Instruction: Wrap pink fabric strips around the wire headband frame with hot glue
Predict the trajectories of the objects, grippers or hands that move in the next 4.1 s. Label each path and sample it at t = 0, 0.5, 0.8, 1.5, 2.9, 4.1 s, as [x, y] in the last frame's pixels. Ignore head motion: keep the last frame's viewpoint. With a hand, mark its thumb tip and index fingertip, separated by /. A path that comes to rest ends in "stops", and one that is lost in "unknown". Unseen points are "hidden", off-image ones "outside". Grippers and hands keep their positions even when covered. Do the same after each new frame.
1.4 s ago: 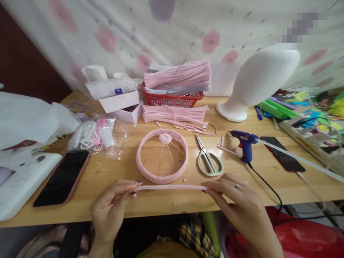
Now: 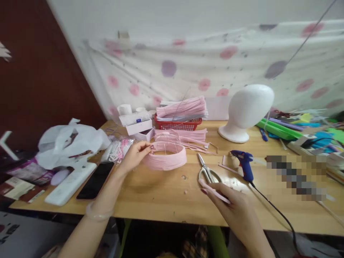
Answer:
pink-wrapped wire headband frame: [164, 155] [162, 156] [166, 161] [168, 163] [165, 161] [162, 168]
long pink fabric strip: [218, 194] [207, 188] [190, 179] [183, 175] stops
left hand: [156, 147]/[153, 151] [148, 146]/[147, 148] [152, 146]/[150, 147] [164, 178]/[165, 173] [170, 177]/[172, 174] [151, 176]/[145, 184]
right hand: [206, 191]/[207, 191] [208, 188]/[207, 196] [189, 178]/[191, 186] [182, 175]/[182, 182] [185, 175]/[185, 181] [192, 169]/[193, 174]

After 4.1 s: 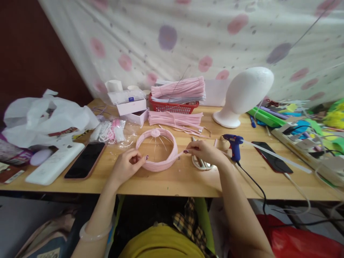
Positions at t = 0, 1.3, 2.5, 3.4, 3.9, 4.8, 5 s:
pink-wrapped wire headband frame: [156, 149] [152, 147] [155, 151] [160, 154] [159, 151] [164, 155] [164, 155]
long pink fabric strip: [177, 156] [175, 146] [177, 168] [155, 168] [145, 163] [162, 174] [170, 175]
left hand: [145, 156]/[139, 163] [159, 171]/[158, 158] [149, 160]/[149, 163] [145, 165]/[147, 156] [135, 154]/[143, 150] [147, 159]/[150, 159] [148, 159]/[151, 160]
right hand: [186, 150]/[186, 155] [186, 138]/[183, 142] [183, 162]/[186, 164] [162, 169]/[162, 173] [149, 164]/[148, 169] [167, 178]/[164, 178] [176, 174]/[171, 176]

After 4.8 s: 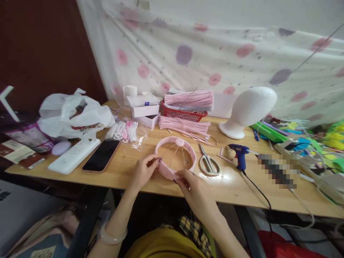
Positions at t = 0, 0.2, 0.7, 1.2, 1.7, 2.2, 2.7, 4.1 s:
pink-wrapped wire headband frame: [175, 158] [176, 158] [175, 156] [173, 153] [170, 151] [169, 148] [169, 148] [173, 141]
long pink fabric strip: [173, 176] [181, 177] [191, 168] [190, 161] [189, 156] [188, 152] [188, 152] [189, 156]
left hand: [160, 159]/[162, 160] [161, 159]/[162, 161] [161, 159]/[162, 162] [161, 159]/[161, 162] [162, 159]/[161, 161] [163, 155]/[160, 158] [166, 157]/[160, 157] [168, 158]/[169, 153]
right hand: [178, 179]/[175, 179] [186, 177]/[182, 178] [200, 164]/[193, 167] [198, 155]/[191, 157] [192, 153]/[186, 148] [190, 155]/[184, 145] [192, 159]/[183, 148] [185, 154]/[181, 155]

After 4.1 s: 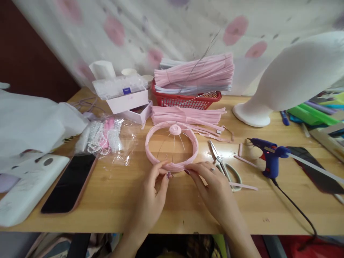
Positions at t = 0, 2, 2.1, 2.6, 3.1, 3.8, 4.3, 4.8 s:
long pink fabric strip: [196, 171] [189, 230] [188, 229] [184, 221] [182, 219] [182, 220] [183, 221] [186, 225]
blue hot glue gun: [269, 154] [274, 158] [255, 177] [203, 185] [202, 183] [203, 184] [202, 182] [282, 164]
left hand: [165, 174]/[168, 164] [173, 193]/[174, 198] [172, 193]/[174, 193] [169, 190]/[166, 166] [169, 189]/[167, 164] [170, 190]/[167, 164] [169, 190]/[166, 165] [168, 187]/[162, 169]
right hand: [191, 169]/[185, 170] [258, 163]/[260, 164] [235, 178]/[240, 176] [197, 195]/[208, 196] [195, 193]/[207, 195] [194, 192]/[207, 194] [196, 196]/[202, 188] [270, 155]/[269, 169]

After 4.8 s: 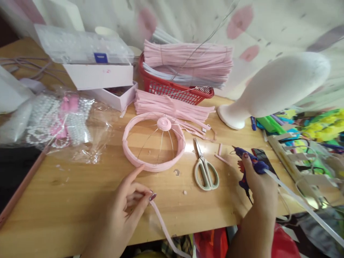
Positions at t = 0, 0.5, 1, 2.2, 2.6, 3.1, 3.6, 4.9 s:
pink-wrapped wire headband frame: [154, 142] [154, 142] [154, 142] [154, 142] [154, 142] [156, 141] [158, 141] [160, 140]
long pink fabric strip: [166, 232] [172, 224] [203, 186] [185, 170] [186, 171] [187, 175] [189, 175] [192, 172]
left hand: [149, 190]/[142, 167] [152, 193]/[144, 185] [152, 195]/[144, 190] [147, 188]/[151, 167] [148, 186]/[151, 163] [149, 175]/[152, 163] [153, 172]/[156, 170] [155, 172]/[158, 171]
right hand: [243, 156]/[239, 167] [204, 211]/[204, 199] [170, 199]/[165, 206] [175, 169]/[170, 171] [175, 170]/[171, 173] [175, 172]/[171, 176] [177, 172]/[173, 175] [179, 171]/[173, 174]

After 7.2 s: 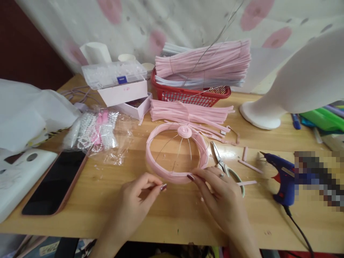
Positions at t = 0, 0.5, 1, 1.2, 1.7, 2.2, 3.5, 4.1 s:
long pink fabric strip: [210, 182] [210, 179] [226, 192] stops
left hand: [157, 184]/[158, 187] [126, 167]/[123, 166] [138, 175]/[148, 172] [153, 191]/[166, 185] [162, 210]/[185, 192] [154, 204]/[151, 190] unknown
right hand: [196, 175]/[191, 175] [196, 171]/[193, 171] [204, 181]/[204, 172] [184, 189]/[179, 180] [200, 188]/[193, 198] [207, 181]/[186, 186] [216, 177]/[166, 193] [215, 168]/[169, 194]

